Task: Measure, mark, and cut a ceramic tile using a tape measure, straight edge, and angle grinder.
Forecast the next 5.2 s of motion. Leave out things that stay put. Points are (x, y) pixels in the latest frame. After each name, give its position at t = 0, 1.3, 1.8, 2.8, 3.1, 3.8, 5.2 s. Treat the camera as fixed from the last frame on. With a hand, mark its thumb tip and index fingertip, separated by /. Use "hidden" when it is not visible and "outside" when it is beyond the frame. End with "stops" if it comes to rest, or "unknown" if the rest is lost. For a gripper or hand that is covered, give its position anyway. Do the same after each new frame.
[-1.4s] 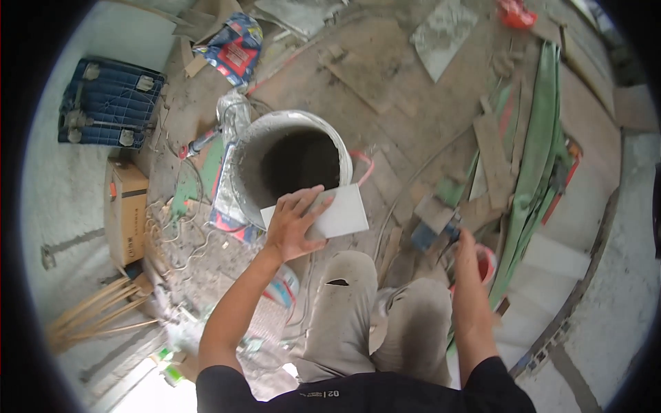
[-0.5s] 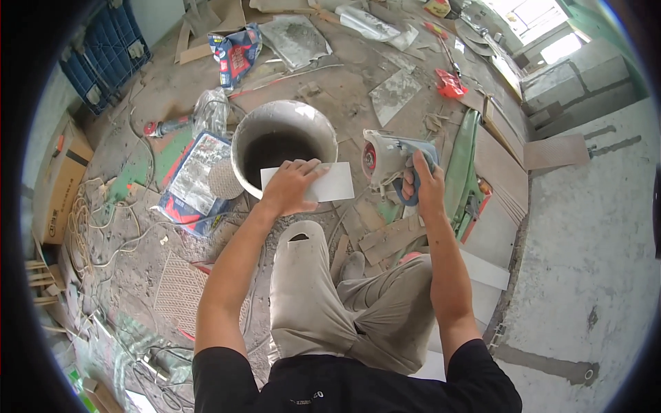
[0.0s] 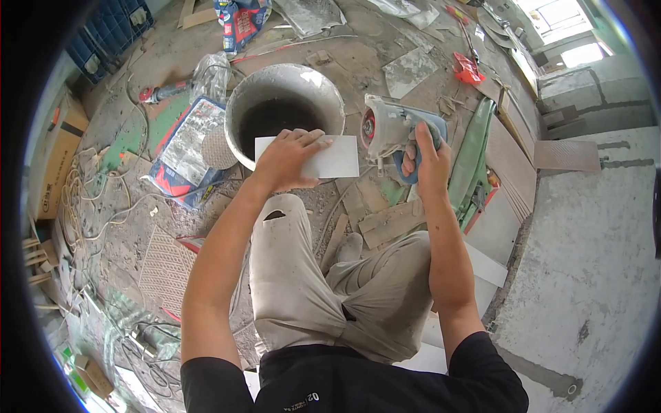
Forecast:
blue and grey handheld tile cutter: (403, 134) (399, 134) (397, 132) (393, 129) stops

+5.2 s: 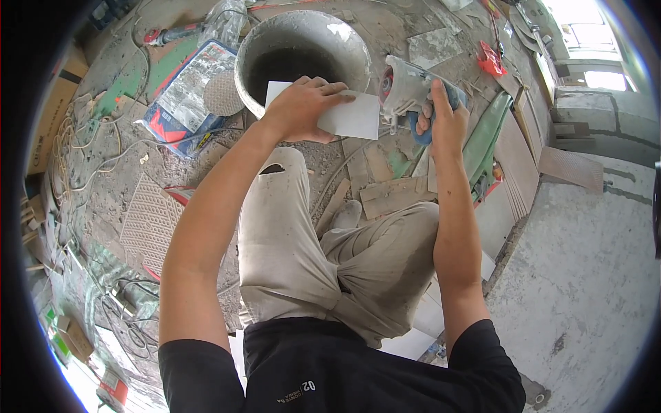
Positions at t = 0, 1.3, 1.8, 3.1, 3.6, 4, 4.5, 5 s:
blue and grey handheld tile cutter: (420, 94) (419, 97) (419, 99) (418, 106) (418, 109) (418, 111) (417, 115) (418, 118)
right hand: (436, 79)/(430, 95) (436, 83)/(430, 97) (436, 85)/(430, 100) (437, 93)/(431, 109) (437, 97)/(431, 113) (437, 99)/(432, 117) (438, 103)/(431, 121) (437, 105)/(432, 123)

